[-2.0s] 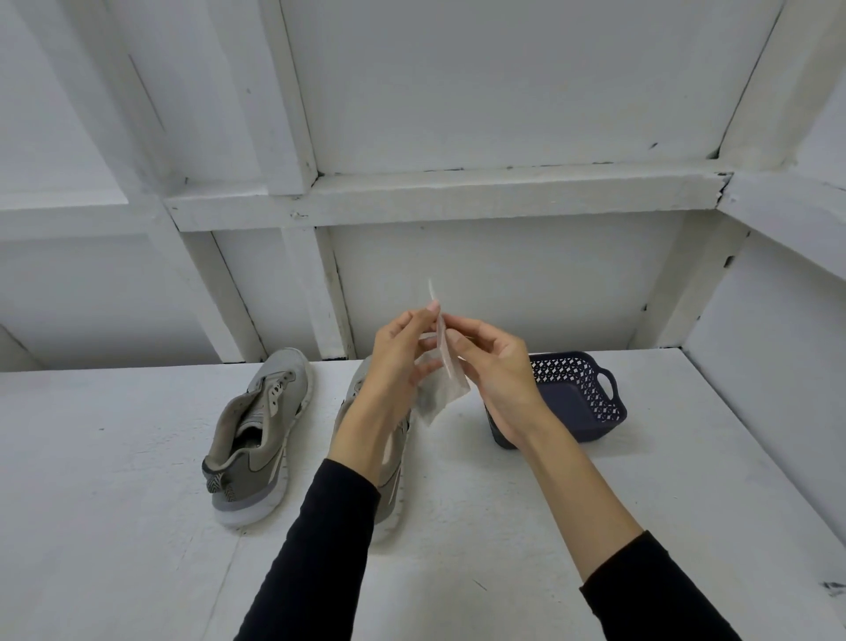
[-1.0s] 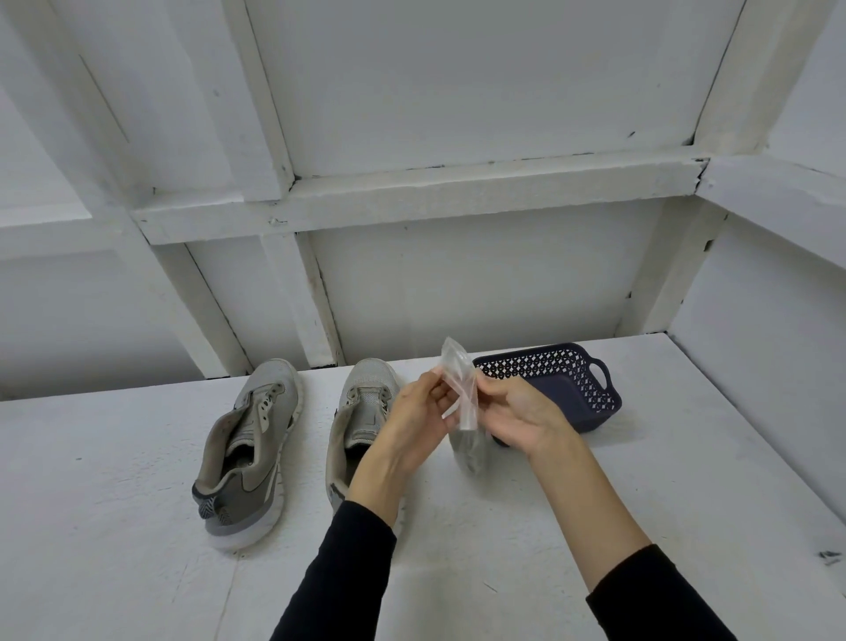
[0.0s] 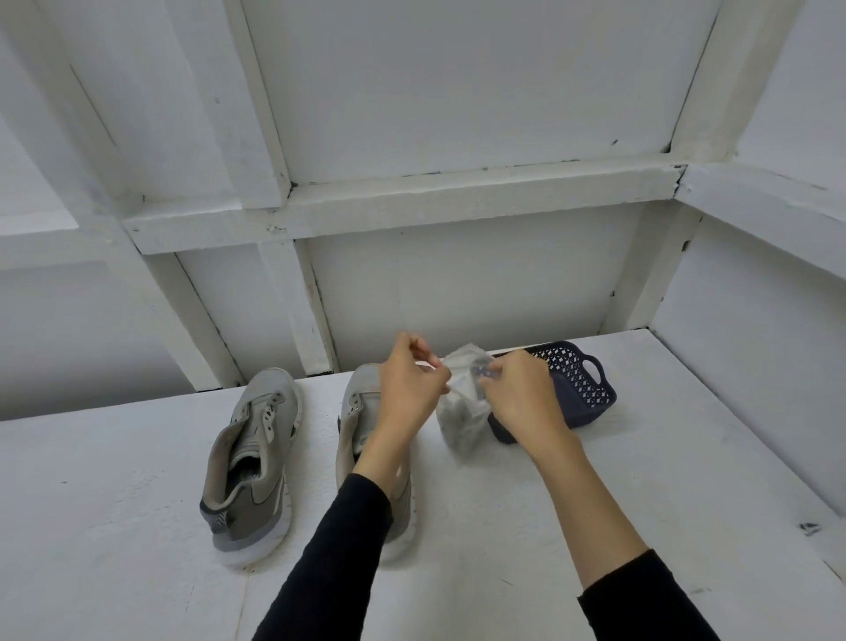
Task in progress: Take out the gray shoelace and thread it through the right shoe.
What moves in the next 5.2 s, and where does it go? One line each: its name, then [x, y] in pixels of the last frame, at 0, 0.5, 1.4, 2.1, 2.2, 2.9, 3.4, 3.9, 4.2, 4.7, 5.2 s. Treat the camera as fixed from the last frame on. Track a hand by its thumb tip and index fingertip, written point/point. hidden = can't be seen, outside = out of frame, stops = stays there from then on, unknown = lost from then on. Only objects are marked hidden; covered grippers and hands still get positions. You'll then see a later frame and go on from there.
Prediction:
clear plastic zip bag: [463, 399] [448, 410] [511, 373] [495, 389] [493, 390] [406, 367] [428, 366] [458, 344] [457, 319] [498, 357] [481, 358]
gray shoelace: hidden hidden hidden hidden hidden [495, 392] [471, 481] stops
gray shoelace: hidden hidden hidden hidden hidden [498, 389] [471, 457] stops
left hand: [437, 370]/[431, 353] [455, 376]/[443, 367] [461, 376]/[467, 360] [419, 358]/[448, 369] [424, 362]/[452, 372] [329, 355]/[332, 358] [377, 358]/[374, 346] [409, 375]/[390, 353] [399, 349]/[389, 319] [434, 307]/[437, 300] [441, 307]/[441, 312]
right hand: [495, 373]/[493, 384] [496, 388]/[490, 380] [539, 365]/[528, 348] [468, 370]/[449, 362] [463, 371]/[448, 366] [489, 388]/[486, 377] [475, 461]/[468, 416] [521, 355]/[514, 355] [515, 328]/[512, 326] [525, 301]/[527, 300] [519, 327]/[521, 302]

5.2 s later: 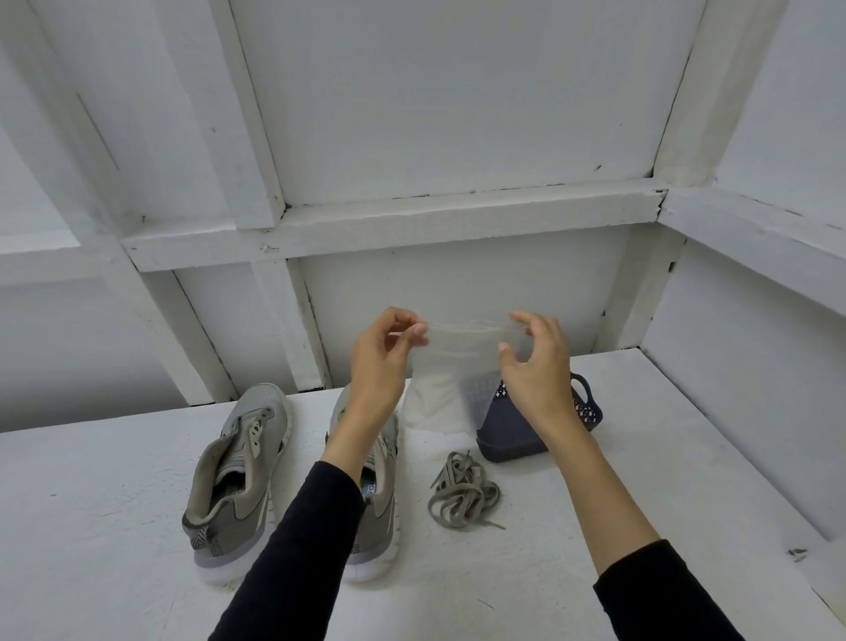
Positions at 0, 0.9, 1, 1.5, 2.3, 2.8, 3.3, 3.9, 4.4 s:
clear plastic zip bag: [453, 375] [466, 378] [481, 380] [521, 393] [534, 378] stops
dark perforated plastic basket: [534, 416] [534, 416] [534, 416] [534, 416] [536, 402] [558, 381] stops
gray shoelace: [463, 500] [463, 500] [463, 500] [463, 500] [463, 500] [463, 500] [480, 482] [448, 411] [403, 410]
left hand: [423, 325]/[423, 330] [431, 329]/[437, 330] [444, 329]/[450, 332] [493, 396]/[497, 397] [430, 383]/[453, 379] [380, 418]/[381, 429] [373, 423]/[374, 435] [425, 401]/[433, 401] [387, 402]/[394, 412]
right hand: [501, 345]/[503, 321] [495, 358]/[493, 363] [510, 360]/[508, 367] [573, 405]/[569, 379] [498, 440]/[494, 439] [525, 431]/[508, 406] [488, 470]/[481, 464] [458, 408]/[464, 400] [440, 472]/[429, 450]

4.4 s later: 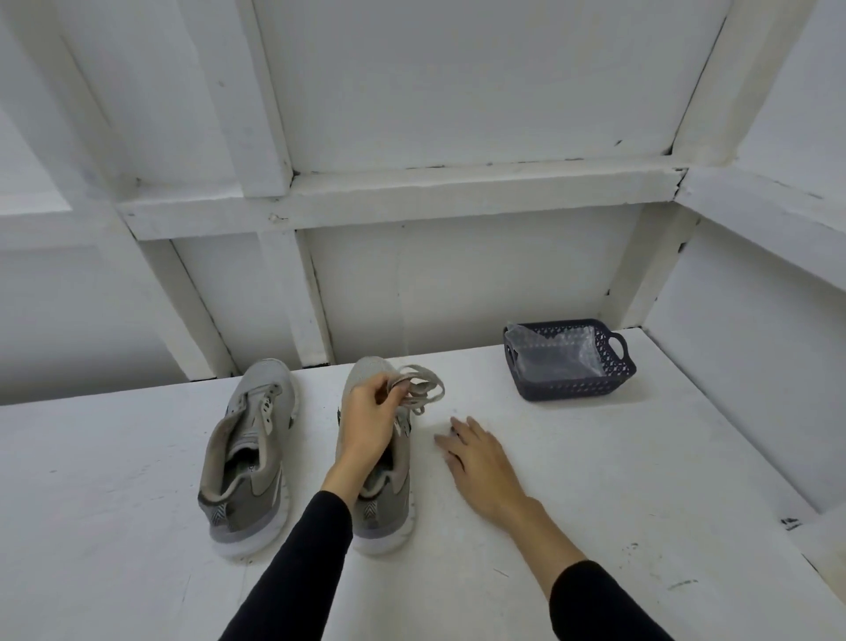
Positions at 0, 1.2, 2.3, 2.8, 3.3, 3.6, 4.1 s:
gray shoelace: [416, 387] [454, 394] [437, 423] [437, 423] [443, 420] [439, 421] [377, 398]
gray sneaker: [249, 456] [249, 456] [233, 441] [155, 469] [157, 479] stops
left hand: [403, 379]/[411, 390] [318, 382]/[337, 384] [275, 409]/[277, 403] [193, 433]/[193, 413] [267, 435]/[260, 420] [278, 407]/[286, 396] [321, 347]/[325, 349]
right hand: [452, 449]/[439, 427] [478, 394]/[480, 382] [394, 412]/[383, 383] [385, 402]/[374, 387] [395, 410]/[389, 391] [389, 414]/[377, 393] [401, 378]/[400, 391]

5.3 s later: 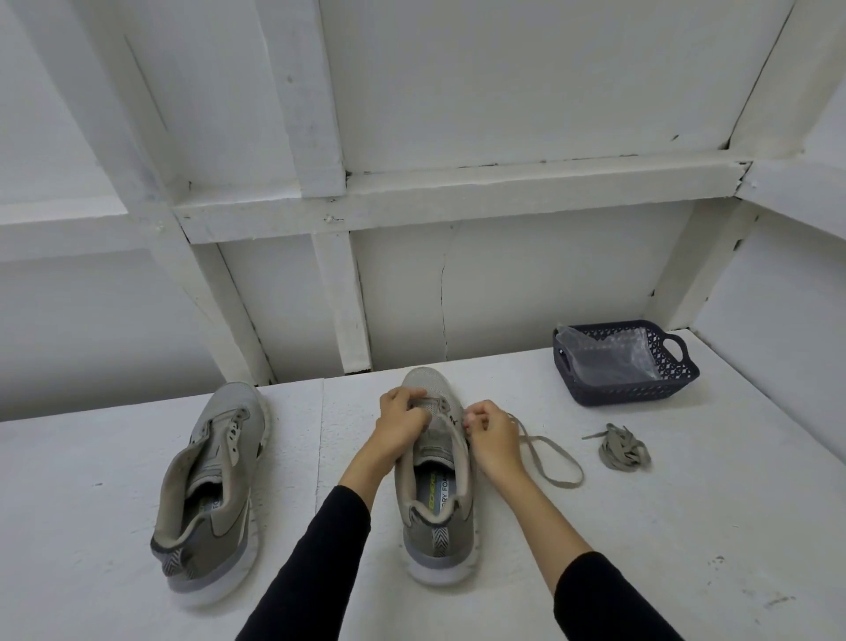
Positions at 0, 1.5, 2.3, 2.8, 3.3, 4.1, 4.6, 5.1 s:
gray shoelace: [542, 457] [541, 455] [526, 445] [481, 430] [509, 443] stops
gray sneaker: [436, 476] [427, 492] [425, 490] [428, 490] [425, 489] stops
left hand: [418, 419]/[428, 392] [420, 416]/[422, 409] [408, 393]/[409, 391] [405, 417]/[398, 403] [387, 416]/[390, 422] [386, 413]/[391, 419] [322, 390]/[329, 382] [371, 389]/[375, 400]
right hand: [475, 417]/[464, 419] [447, 410]/[438, 402] [419, 400]/[414, 403] [435, 327]/[426, 328] [411, 416]/[405, 427] [402, 415]/[396, 429] [407, 431]/[441, 400] [407, 433]/[434, 430]

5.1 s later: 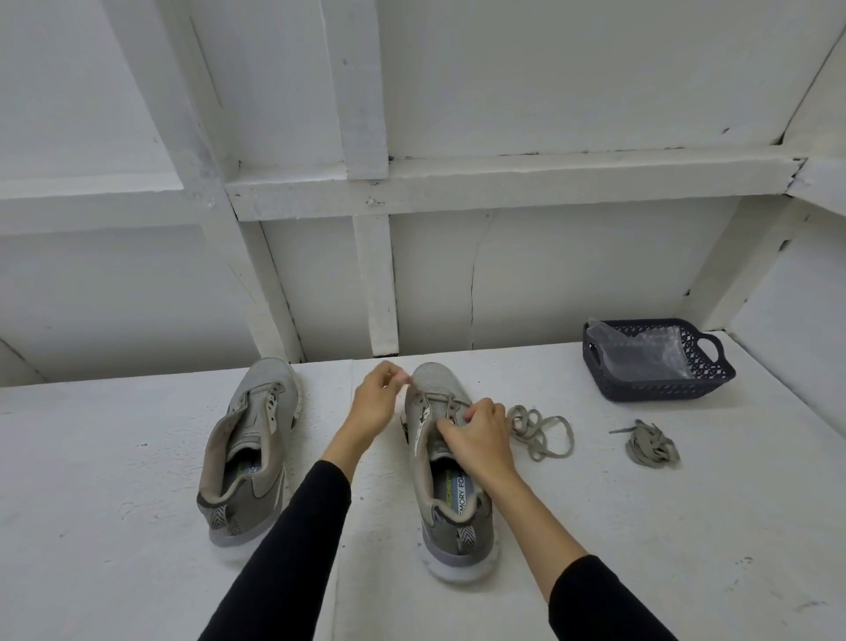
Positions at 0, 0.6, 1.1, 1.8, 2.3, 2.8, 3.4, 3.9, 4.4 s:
gray shoelace: [535, 432] [524, 428] [517, 424] [459, 403] [472, 383] [457, 394] [453, 397] [454, 398] [462, 388]
left hand: [403, 370]/[406, 381] [398, 372]/[408, 388] [408, 389]/[407, 392] [429, 394]/[425, 395] [426, 393]/[427, 397] [411, 393]/[419, 397] [414, 386]/[413, 407] [405, 388]/[402, 413] [424, 350]/[427, 332]
right hand: [436, 415]/[462, 414] [453, 411]/[461, 428] [456, 412]/[462, 430] [473, 398]/[467, 407] [461, 379]/[470, 398] [465, 383]/[476, 399] [460, 396]/[472, 412] [469, 401]/[464, 404] [471, 342]/[464, 354]

